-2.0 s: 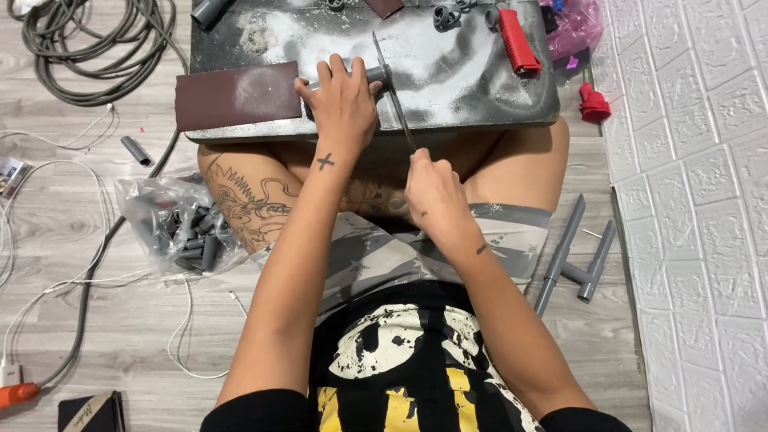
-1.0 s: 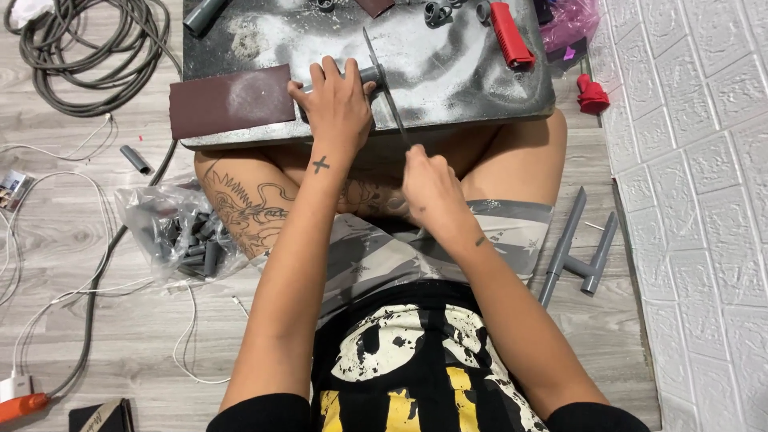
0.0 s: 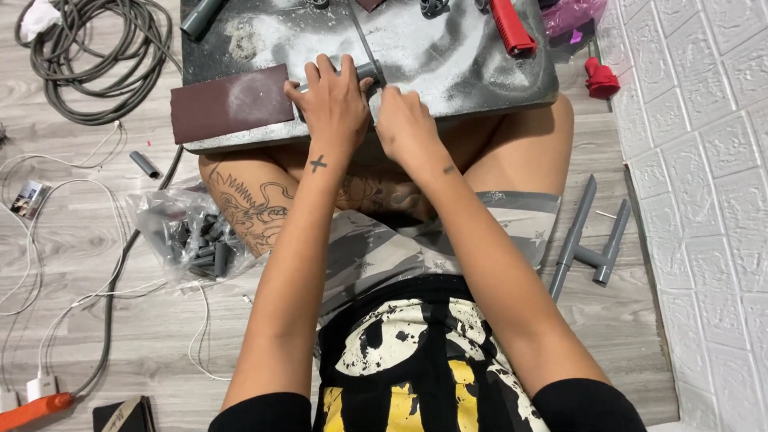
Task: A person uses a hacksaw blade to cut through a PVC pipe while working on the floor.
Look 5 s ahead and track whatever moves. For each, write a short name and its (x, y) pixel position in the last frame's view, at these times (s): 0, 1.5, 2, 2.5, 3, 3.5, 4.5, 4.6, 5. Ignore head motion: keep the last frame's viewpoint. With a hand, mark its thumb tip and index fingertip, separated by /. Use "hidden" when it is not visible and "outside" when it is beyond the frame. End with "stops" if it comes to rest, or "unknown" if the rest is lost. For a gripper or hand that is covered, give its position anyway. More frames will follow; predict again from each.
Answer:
thin metal hacksaw blade: (366, 42) (372, 70) (383, 94) (385, 95) (375, 76) (371, 65) (370, 68) stops
right hand: (395, 114)/(394, 114) (401, 137)/(400, 142) (409, 161)/(415, 177) (414, 169)/(415, 175) (402, 147)/(406, 148) (403, 143)/(401, 138) (401, 142)/(402, 129) (400, 143)/(401, 129) (399, 144)/(399, 141)

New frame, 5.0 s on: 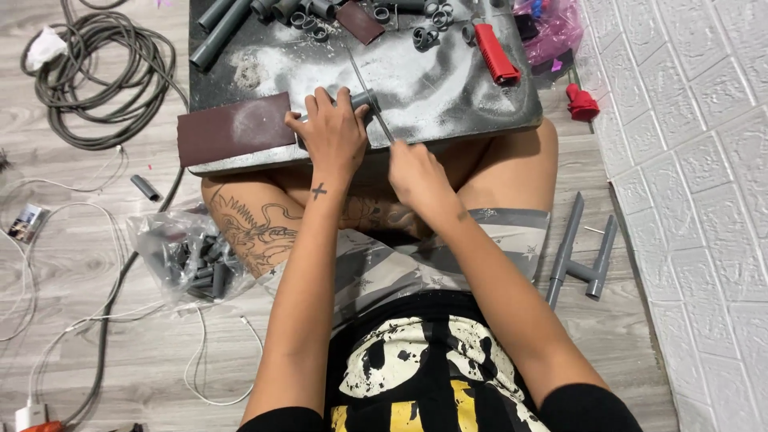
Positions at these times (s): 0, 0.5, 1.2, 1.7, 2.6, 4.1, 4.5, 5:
thin metal hacksaw blade: (371, 96) (390, 136) (392, 130) (389, 122) (374, 99) (377, 104) (382, 112) (381, 114)
left hand: (365, 105)/(344, 94) (362, 109)/(339, 97) (362, 103)/(342, 108) (366, 102)/(345, 96) (360, 96)/(342, 97) (357, 90)/(339, 93) (358, 92)/(340, 93) (359, 98)/(338, 95)
right hand: (401, 161)/(400, 159) (422, 200)/(429, 202) (424, 207)/(430, 177) (422, 200)/(426, 184) (403, 161)/(408, 166) (407, 160)/(415, 174) (412, 170)/(420, 183) (414, 168)/(423, 185)

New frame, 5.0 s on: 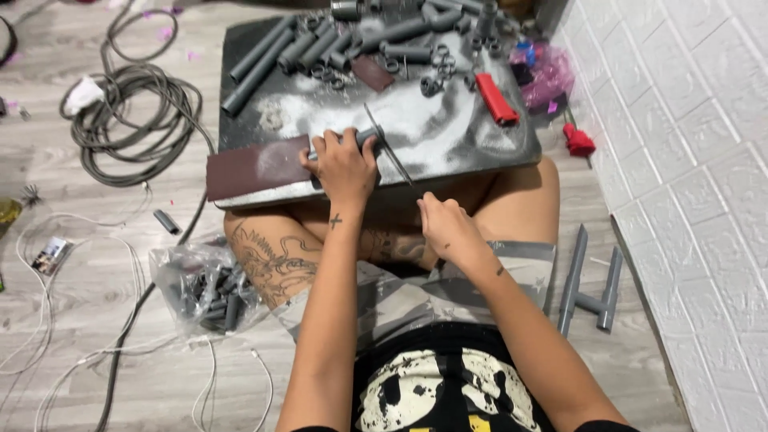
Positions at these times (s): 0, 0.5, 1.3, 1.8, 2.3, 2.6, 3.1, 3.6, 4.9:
thin metal hacksaw blade: (394, 154) (385, 147) (382, 142) (384, 139) (387, 135) (386, 135) (390, 139) (390, 143) (376, 108)
right hand: (423, 202)/(431, 218) (412, 195)/(419, 209) (404, 186)/(413, 203) (406, 186)/(415, 202) (408, 181)/(413, 199) (409, 178)/(413, 196) (409, 189)/(414, 205) (414, 192)/(420, 213) (406, 168)/(401, 168)

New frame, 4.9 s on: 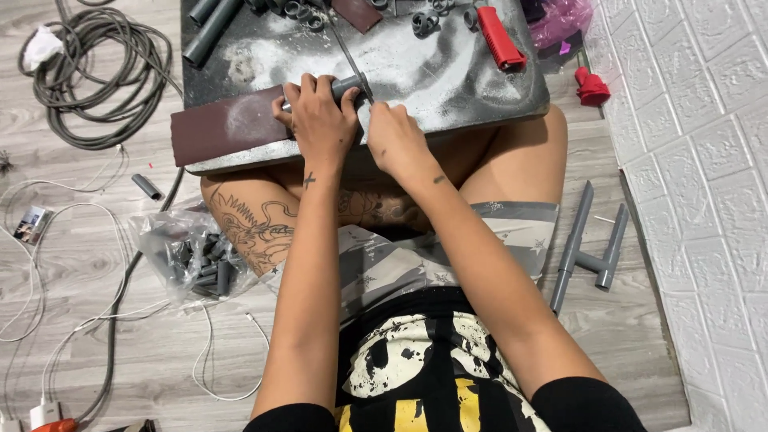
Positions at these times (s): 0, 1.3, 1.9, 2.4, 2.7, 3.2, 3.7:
thin metal hacksaw blade: (349, 59) (357, 79) (355, 75) (357, 79) (351, 72) (354, 76) (372, 99)
right hand: (386, 129)/(380, 129) (389, 137)/(386, 142) (383, 130)/(381, 139) (384, 130)/(385, 138) (385, 137)/(383, 138) (381, 133)/(381, 140) (405, 159)/(412, 180)

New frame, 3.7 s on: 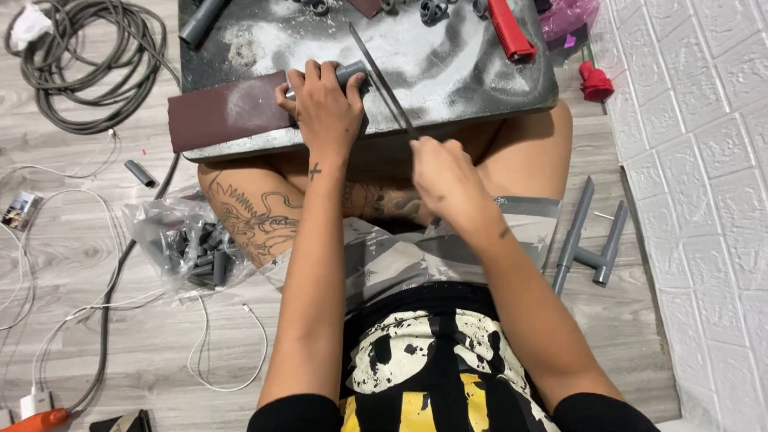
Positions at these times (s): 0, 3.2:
short gray PVC pipe: (326, 82) (282, 51)
left hand: (357, 75)/(336, 77) (105, 5)/outside
right hand: (416, 146)/(423, 168) outside

